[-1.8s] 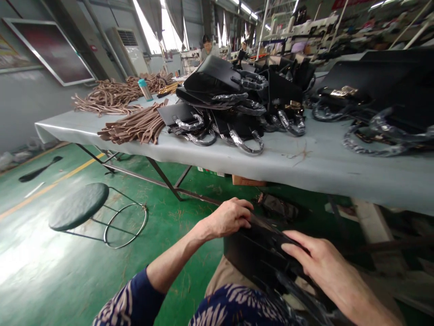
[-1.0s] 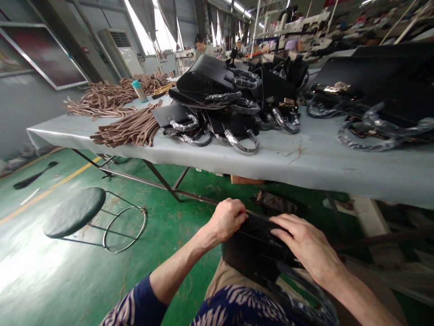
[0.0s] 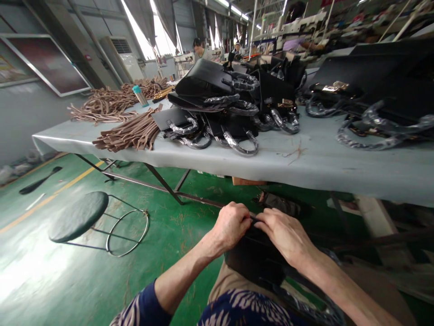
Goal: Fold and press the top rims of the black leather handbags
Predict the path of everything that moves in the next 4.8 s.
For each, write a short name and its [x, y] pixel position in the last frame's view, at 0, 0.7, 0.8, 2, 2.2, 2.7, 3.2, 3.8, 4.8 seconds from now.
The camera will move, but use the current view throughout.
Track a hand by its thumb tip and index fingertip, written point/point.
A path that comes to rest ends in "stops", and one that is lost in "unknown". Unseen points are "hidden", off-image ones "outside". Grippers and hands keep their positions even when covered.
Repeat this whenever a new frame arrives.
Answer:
black leather handbag: [263, 261] [259, 258] [259, 257] [257, 260] [255, 259] [255, 237] [251, 280] [250, 279] [250, 274]
left hand: [248, 221]/[249, 226] [236, 225]/[243, 215] [236, 221]/[244, 216] [243, 218]/[247, 223] [248, 215]/[248, 221] [259, 222]/[238, 184] [235, 237]/[251, 222] [256, 230]/[244, 224] [252, 227]/[250, 223]
right hand: [258, 222]/[254, 223] [260, 219]/[268, 234] [261, 219]/[267, 234] [250, 218]/[249, 219] [251, 216]/[250, 220] [266, 189]/[265, 195] [269, 228]/[276, 235] [259, 225]/[270, 231] [255, 225]/[259, 228]

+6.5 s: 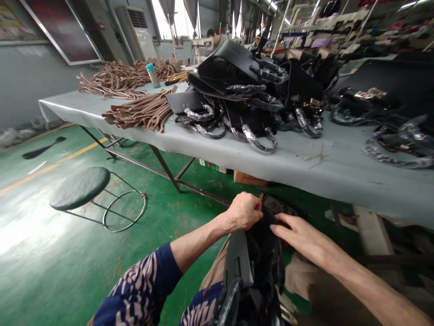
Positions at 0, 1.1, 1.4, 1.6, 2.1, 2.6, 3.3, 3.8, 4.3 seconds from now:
left hand: [258, 213]/[260, 216] [259, 212]/[263, 215] [262, 212]/[262, 212] [263, 225]/[262, 206] [254, 217]/[257, 210] [258, 217]/[258, 218] [254, 213]/[255, 213] stops

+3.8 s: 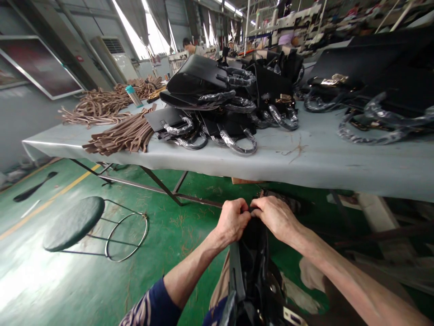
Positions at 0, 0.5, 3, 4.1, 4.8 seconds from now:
black leather handbag: [252, 270] [252, 271] [264, 272] [255, 269] [254, 268]
left hand: [247, 216]/[247, 217] [246, 215]/[248, 218] [229, 254]/[235, 250] [234, 246]/[232, 233] [226, 240]/[233, 237]
right hand: [254, 212]/[253, 214] [254, 211]/[253, 217] [298, 249]/[292, 237] [251, 230]/[253, 239] [250, 230]/[253, 239]

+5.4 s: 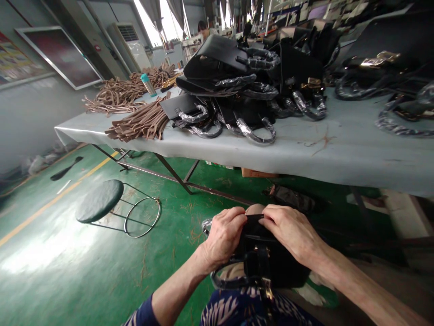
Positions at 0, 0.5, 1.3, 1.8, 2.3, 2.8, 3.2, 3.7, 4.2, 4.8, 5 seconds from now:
left hand: [245, 223]/[250, 223] [244, 217]/[247, 223] [249, 218]/[255, 214] [258, 219]/[256, 225] [254, 218]/[252, 224] [255, 218]/[256, 224] [254, 225]/[262, 221] [275, 219]/[271, 223] [272, 220]/[278, 221] [267, 223]/[272, 228] [270, 223]/[274, 228]
right hand: [263, 216]/[266, 227] [263, 215]/[266, 223] [263, 215]/[268, 222] [268, 218]/[268, 225] [278, 213]/[283, 223] [280, 211]/[289, 224] [280, 212]/[287, 222] [281, 216]/[288, 223] [296, 230]/[289, 218] [296, 223]/[301, 233] [295, 222]/[303, 232]

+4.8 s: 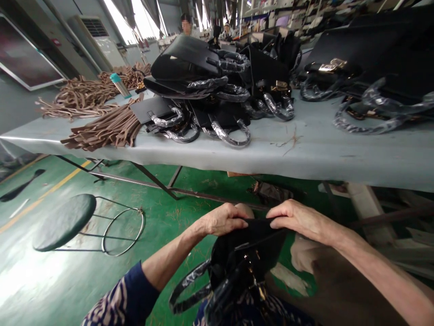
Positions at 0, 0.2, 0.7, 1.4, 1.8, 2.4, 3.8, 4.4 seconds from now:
black leather handbag: [245, 257] [245, 256] [246, 256] [255, 269] [248, 274] [243, 269] [243, 273] [246, 275]
left hand: [246, 227]/[252, 231] [249, 226]/[253, 231] [251, 229]/[255, 231] [258, 231]/[261, 240] [249, 231]/[252, 236] [242, 229]/[247, 232] [247, 232]/[248, 237] [244, 232]/[233, 240]
right hand: [273, 224]/[278, 233] [272, 223]/[280, 232] [271, 220]/[271, 226] [280, 214]/[267, 209] [275, 223]/[259, 203] [259, 216]/[256, 221] [251, 220]/[251, 226] [250, 217]/[251, 225]

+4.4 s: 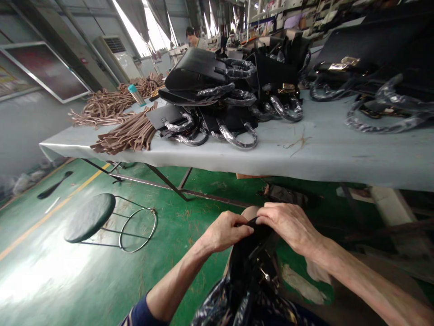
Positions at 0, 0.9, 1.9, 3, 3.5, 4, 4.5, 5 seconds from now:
black leather handbag: [254, 272] [252, 274] [244, 281] [266, 228] [251, 255] [284, 292] [295, 304] [295, 306]
left hand: [252, 231]/[242, 238] [251, 225]/[242, 240] [236, 241]/[224, 252] unknown
right hand: [258, 217]/[259, 225] [252, 222]/[256, 229] [243, 225]/[245, 232] [287, 225]/[284, 230] [305, 212]/[294, 207] [280, 247]/[285, 260] [282, 261]/[285, 278] [261, 261]/[277, 269]

